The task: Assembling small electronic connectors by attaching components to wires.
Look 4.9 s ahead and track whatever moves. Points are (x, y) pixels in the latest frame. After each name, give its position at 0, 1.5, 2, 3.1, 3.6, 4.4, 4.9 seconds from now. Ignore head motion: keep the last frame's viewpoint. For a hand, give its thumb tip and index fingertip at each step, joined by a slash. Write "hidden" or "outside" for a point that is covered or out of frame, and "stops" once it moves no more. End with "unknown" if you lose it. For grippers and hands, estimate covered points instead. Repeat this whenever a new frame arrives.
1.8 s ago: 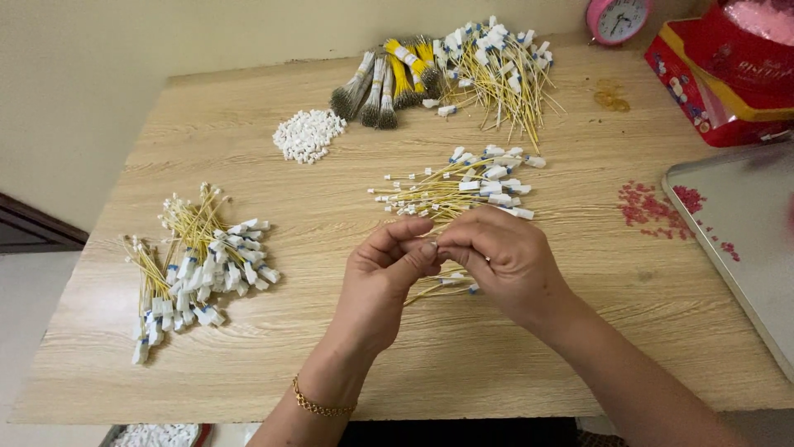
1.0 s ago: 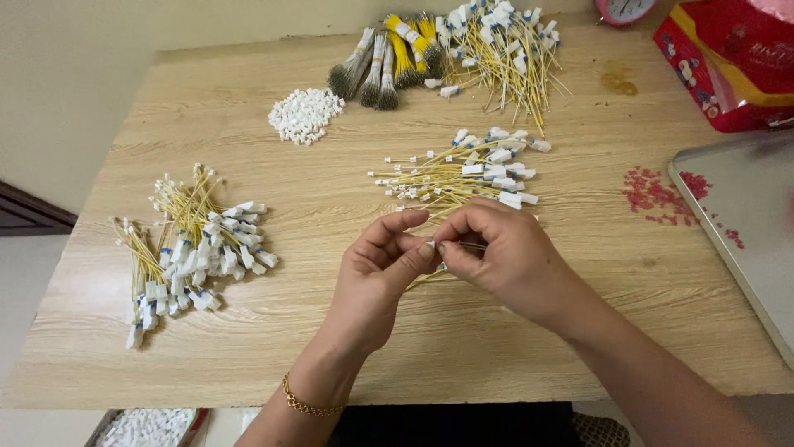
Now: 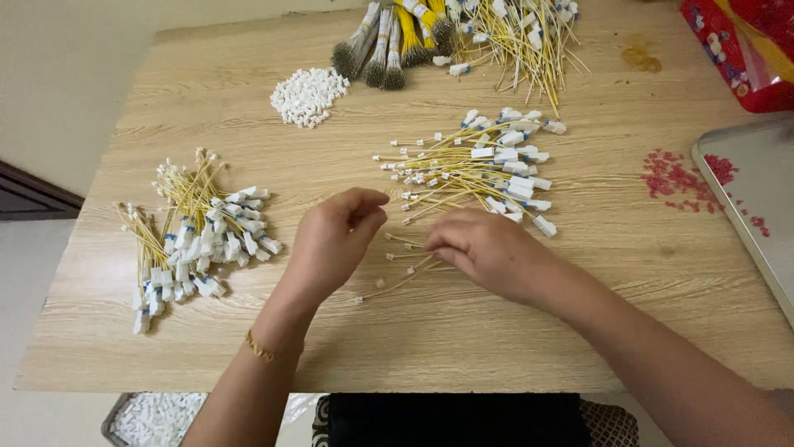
yellow wire with white connectors: hidden (428, 175) (417, 182) (428, 218) (419, 234) hidden hidden
left hand: (386, 222)/(387, 204) (391, 165)/(394, 158) (402, 182)/(397, 159) (422, 222)/(414, 177) (412, 239)/(410, 198) (445, 173)/(444, 167) (376, 143)/(373, 130)
right hand: (445, 241)/(436, 243) (602, 148)/(610, 138) (435, 188)/(430, 179) (443, 219)/(436, 220) (428, 235)/(420, 237) (688, 189)/(686, 172) (633, 167)/(639, 171)

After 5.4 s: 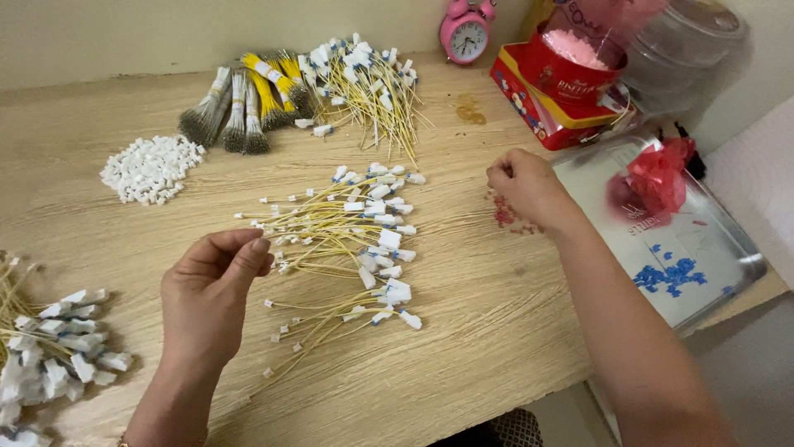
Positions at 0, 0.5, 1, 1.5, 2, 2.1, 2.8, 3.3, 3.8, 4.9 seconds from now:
yellow wire with white connectors: (283, 233) (289, 242) (300, 250) (300, 260) (310, 264) (313, 266) hidden hidden hidden hidden
left hand: (261, 247)/(257, 239) (269, 248)/(260, 234) (292, 256)/(287, 232) (297, 263)/(286, 233) (302, 269)/(288, 230) (301, 272)/(288, 232) (245, 297)/(243, 284) (287, 242)/(280, 239) (297, 239)/(290, 232) (337, 201)/(331, 197)
right hand: (493, 178)/(495, 181) (398, 216)/(393, 198) (310, 256)/(309, 259) (304, 264)/(298, 263) (320, 275)/(313, 268) (317, 273)/(307, 268) (481, 190)/(487, 192) (473, 187)/(479, 188) (430, 210)/(424, 198) (416, 213)/(413, 200)

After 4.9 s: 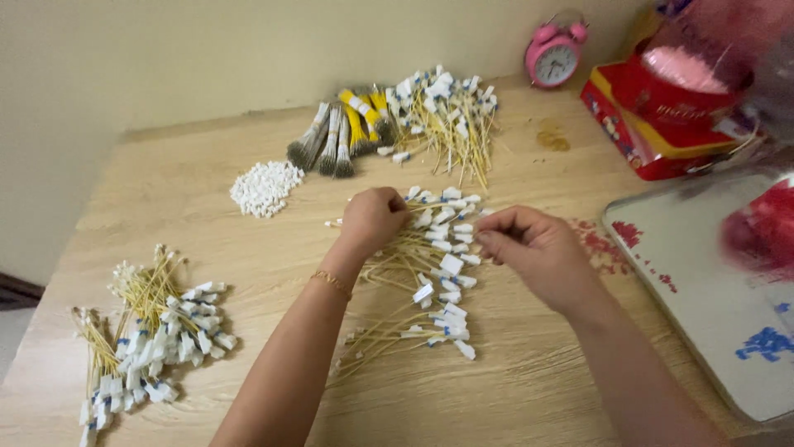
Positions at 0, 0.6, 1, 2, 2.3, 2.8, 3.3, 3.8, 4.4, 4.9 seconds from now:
yellow wire with white connectors: (419, 206) (362, 263) (364, 294) (369, 328) (395, 348) hidden hidden hidden hidden hidden
left hand: (408, 219)/(403, 214) (361, 267)/(359, 248) (359, 296)/(357, 271) (363, 349)/(363, 317) (361, 359)/(364, 348) (338, 334)/(338, 323) (360, 269)/(350, 268) (388, 224)/(385, 218) (363, 233)/(365, 237) (364, 238)/(364, 241)
right hand: (482, 239)/(480, 226) (369, 271)/(363, 266) (369, 302)/(369, 294) (377, 333)/(372, 332) (493, 265)/(481, 261) (564, 243)/(577, 251) (570, 222)/(571, 225) (511, 251)/(504, 254) (497, 264)/(490, 257) (497, 260)/(490, 256)

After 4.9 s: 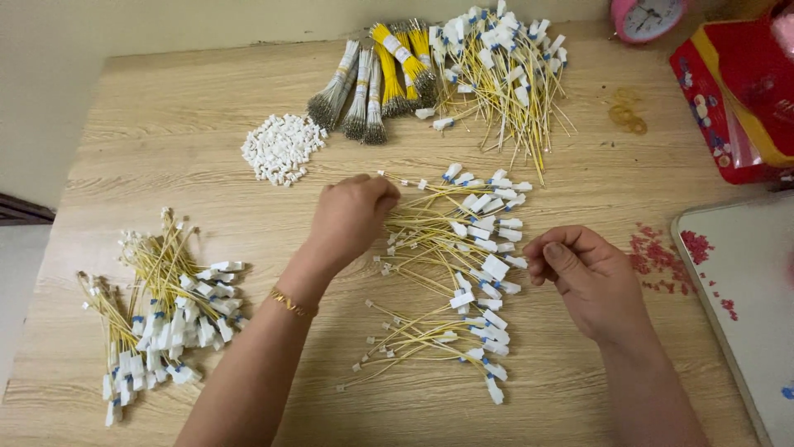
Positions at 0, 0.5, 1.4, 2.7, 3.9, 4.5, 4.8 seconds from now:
yellow wire with white connectors: hidden (421, 182) (363, 228) (378, 248) (382, 259) hidden hidden
left hand: (396, 201)/(395, 203) (408, 184)/(402, 180) (350, 224)/(358, 218) (369, 237)/(359, 217) (379, 270)/(375, 247) (415, 189)/(417, 180) (418, 165)/(417, 161)
right hand: (553, 249)/(544, 243) (522, 240)/(516, 231) (369, 231)/(365, 231) (384, 250)/(376, 250) (394, 287)/(382, 282) (552, 258)/(543, 238) (674, 250)/(674, 238)

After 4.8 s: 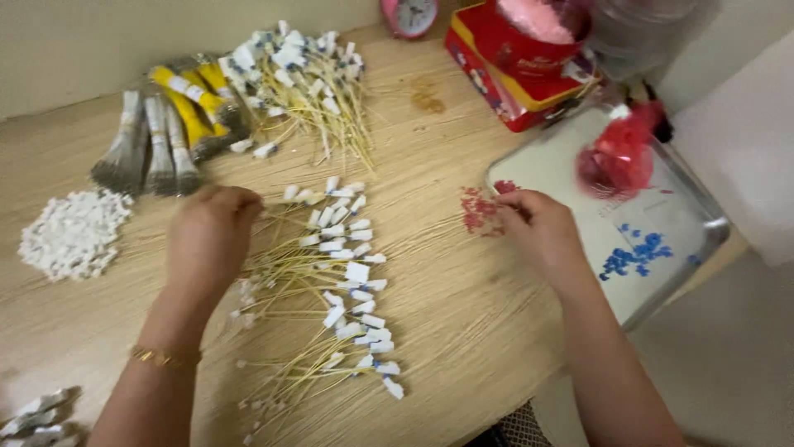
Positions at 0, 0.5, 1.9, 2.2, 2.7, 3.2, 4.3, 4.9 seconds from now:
yellow wire with white connectors: (275, 206) (183, 229) (225, 297) (231, 300) (232, 300) (233, 300) hidden hidden
left hand: (255, 208)/(253, 203) (136, 271)/(132, 266) (227, 302)/(205, 268) (226, 305)/(206, 271) (228, 303)/(205, 267) (230, 308)/(211, 271) (196, 324)/(203, 297) (236, 190)/(233, 190)
right hand: (500, 212)/(498, 202) (469, 183)/(477, 185) (233, 302)/(228, 307) (237, 305)/(234, 303) (239, 308)/(233, 303) (242, 311)/(237, 305) (253, 359)/(246, 366) (511, 204)/(508, 199)

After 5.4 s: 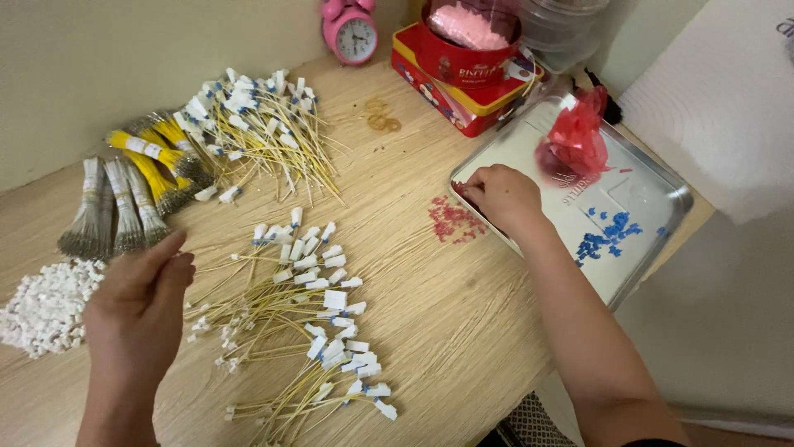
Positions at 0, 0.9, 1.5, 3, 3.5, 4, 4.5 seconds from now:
yellow wire with white connectors: (208, 246) (230, 304) (207, 328) (212, 343) (207, 346) (197, 364) (186, 372)
left hand: (182, 264)/(178, 238) (205, 324)/(200, 312) (193, 333)/(195, 315) (214, 347)/(192, 316) (202, 350)/(178, 316) (202, 372)/(183, 336) (179, 375)/(169, 333)
right hand: (466, 192)/(474, 196) (265, 293)/(247, 280) (216, 330)/(206, 332) (218, 348)/(213, 345) (218, 353)/(212, 349) (208, 374)/(197, 381) (200, 380)/(186, 374)

